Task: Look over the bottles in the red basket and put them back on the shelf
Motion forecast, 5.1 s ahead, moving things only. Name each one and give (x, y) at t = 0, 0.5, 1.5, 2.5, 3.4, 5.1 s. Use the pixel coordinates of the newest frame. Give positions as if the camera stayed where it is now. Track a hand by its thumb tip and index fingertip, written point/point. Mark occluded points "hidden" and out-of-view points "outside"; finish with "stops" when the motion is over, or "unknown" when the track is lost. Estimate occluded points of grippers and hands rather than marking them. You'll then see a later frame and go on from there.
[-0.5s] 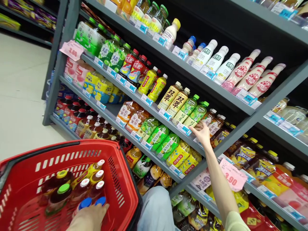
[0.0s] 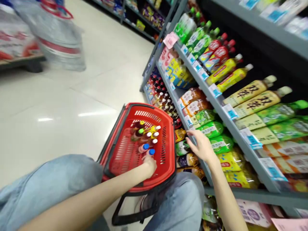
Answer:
white yogurt drink bottle with blue cap: (149, 155) (149, 155) (148, 155) (175, 146) (173, 147) (175, 147)

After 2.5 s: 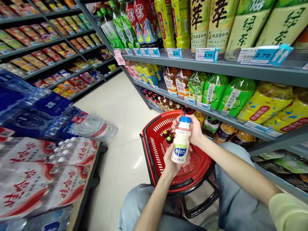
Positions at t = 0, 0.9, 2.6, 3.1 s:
white yogurt drink bottle with blue cap: (181, 141) (182, 141) (177, 145) (181, 141)
right hand: (185, 115)/(180, 121) (182, 117)/(181, 124) (181, 128)/(174, 142) (183, 122)/(178, 133)

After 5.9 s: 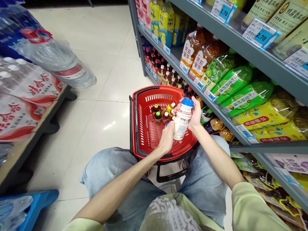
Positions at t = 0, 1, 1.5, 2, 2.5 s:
white yogurt drink bottle with blue cap: (182, 119) (189, 121) (178, 113) (174, 113) (175, 110)
left hand: (174, 121)/(180, 128) (190, 141)/(185, 120) (181, 128)/(172, 112) (177, 124)/(170, 110) (170, 117)/(166, 106)
right hand: (193, 94)/(182, 102) (200, 93)/(193, 102) (189, 95)/(177, 104) (172, 100)/(174, 100) (168, 107)/(173, 100)

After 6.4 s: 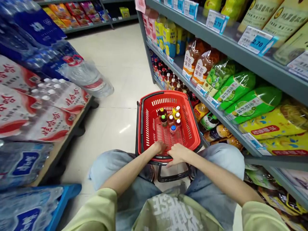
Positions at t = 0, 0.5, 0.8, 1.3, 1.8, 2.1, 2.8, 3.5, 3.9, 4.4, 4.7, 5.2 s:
white yogurt drink bottle with blue cap: (173, 131) (173, 131) (173, 131) (177, 137) (176, 146) (180, 141) (203, 129) (192, 140) (189, 141) (190, 144) stops
right hand: (164, 169)/(172, 155) (167, 180)/(174, 164) (166, 184)/(172, 169) (169, 182)/(168, 169) (177, 153)/(176, 141) (168, 140)/(168, 128) (186, 118)/(193, 115) (182, 123)/(183, 122) (195, 115)/(184, 121) (192, 120)/(184, 124) (195, 118)/(183, 124) (192, 120)/(186, 125)

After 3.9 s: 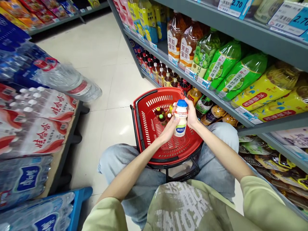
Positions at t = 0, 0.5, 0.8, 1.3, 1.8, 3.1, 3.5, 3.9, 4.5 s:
white yogurt drink bottle with blue cap: (180, 119) (181, 121) (181, 121) (179, 122) (177, 123) stops
left hand: (180, 117)/(181, 109) (187, 126)/(184, 115) (187, 126)/(184, 115) (186, 127)/(183, 116) (185, 127)/(180, 116) (184, 134)/(179, 117) (184, 134)/(180, 117) (184, 134)/(180, 117) (182, 122)/(184, 121)
right hand: (185, 96)/(176, 106) (183, 102)/(177, 108) (186, 100)/(176, 109) (183, 103)/(178, 109) (184, 104)/(182, 112) (183, 102)/(181, 110) (183, 105)/(181, 110) (182, 105)/(181, 110) (185, 98)/(180, 106)

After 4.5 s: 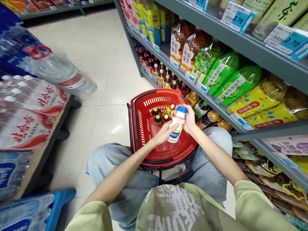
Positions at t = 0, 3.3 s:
left hand: (180, 124)/(181, 123) (148, 101)/(152, 101)

